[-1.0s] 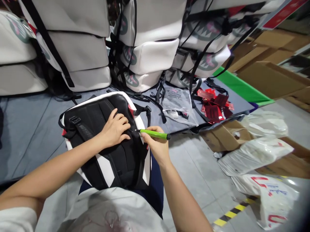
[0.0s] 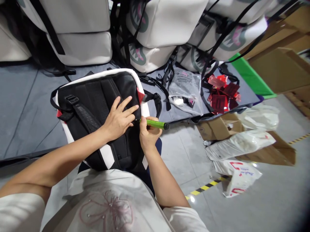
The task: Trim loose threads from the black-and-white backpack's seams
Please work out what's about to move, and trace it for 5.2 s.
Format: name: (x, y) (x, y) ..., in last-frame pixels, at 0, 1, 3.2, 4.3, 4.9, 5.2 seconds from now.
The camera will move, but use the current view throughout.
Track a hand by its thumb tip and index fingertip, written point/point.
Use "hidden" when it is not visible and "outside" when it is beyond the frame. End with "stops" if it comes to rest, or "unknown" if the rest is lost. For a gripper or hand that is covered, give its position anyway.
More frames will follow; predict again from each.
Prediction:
black-and-white backpack: (101, 121) (101, 123) (118, 173) (123, 151) (120, 145) (118, 145)
green pen-shaped tool with black end: (154, 124) (154, 120) (169, 155) (147, 142) (141, 127) (138, 123)
left hand: (133, 122)/(131, 122) (132, 122)/(131, 121) (126, 142)/(113, 138) (121, 120)/(134, 86) (123, 115)/(129, 87) (123, 113)/(127, 88)
right hand: (144, 116)/(144, 121) (143, 114)/(143, 119) (143, 144)/(143, 126) (136, 134)/(134, 125) (130, 124)/(129, 122) (129, 127)/(126, 122)

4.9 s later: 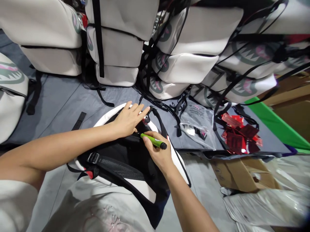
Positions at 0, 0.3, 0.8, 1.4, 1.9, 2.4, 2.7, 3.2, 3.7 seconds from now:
black-and-white backpack: (130, 155) (128, 154) (126, 151) (126, 150) (127, 151) (127, 151) (124, 152) stops
green pen-shaped tool with black end: (153, 141) (151, 138) (146, 138) (145, 138) stops
left hand: (137, 129)/(148, 108) (137, 127)/(146, 108) (137, 125)/(145, 108) (138, 123)/(144, 109) stops
right hand: (144, 137)/(143, 135) (142, 139)/(140, 135) (142, 139)/(139, 134) (142, 139)/(136, 135) stops

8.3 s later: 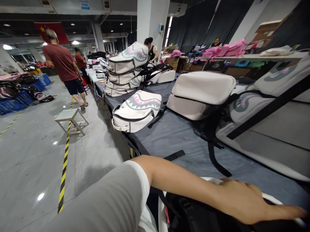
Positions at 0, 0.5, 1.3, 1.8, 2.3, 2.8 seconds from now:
black-and-white backpack: (218, 216) outside outside outside stops

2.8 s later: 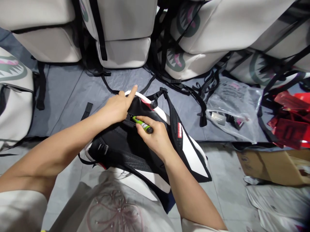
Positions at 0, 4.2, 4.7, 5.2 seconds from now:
black-and-white backpack: (144, 147) (135, 140) (138, 138) (134, 142)
green pen-shaped tool with black end: (142, 124) (238, 136) (219, 118) (268, 132)
left hand: (126, 112)/(136, 86) (125, 106)/(131, 88) (126, 105)/(132, 88) (130, 104)/(133, 88)
right hand: (137, 124)/(133, 118) (238, 133)/(235, 129) (214, 118)/(219, 119) (259, 117)/(247, 124)

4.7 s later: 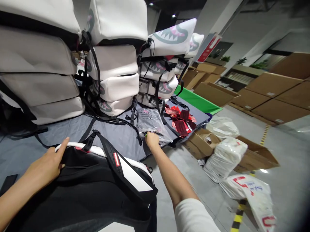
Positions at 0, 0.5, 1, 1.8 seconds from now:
black-and-white backpack: (85, 190) (78, 199) outside outside
green pen-shaped tool with black end: (147, 135) (161, 139) (102, 193) (79, 222)
left hand: (63, 159)/(67, 139) (65, 157)/(67, 140) (72, 196)/(79, 193) (59, 207)/(65, 203)
right hand: (145, 137)/(147, 136) (152, 132)/(153, 137) (94, 191)/(89, 186) (86, 202)/(73, 205)

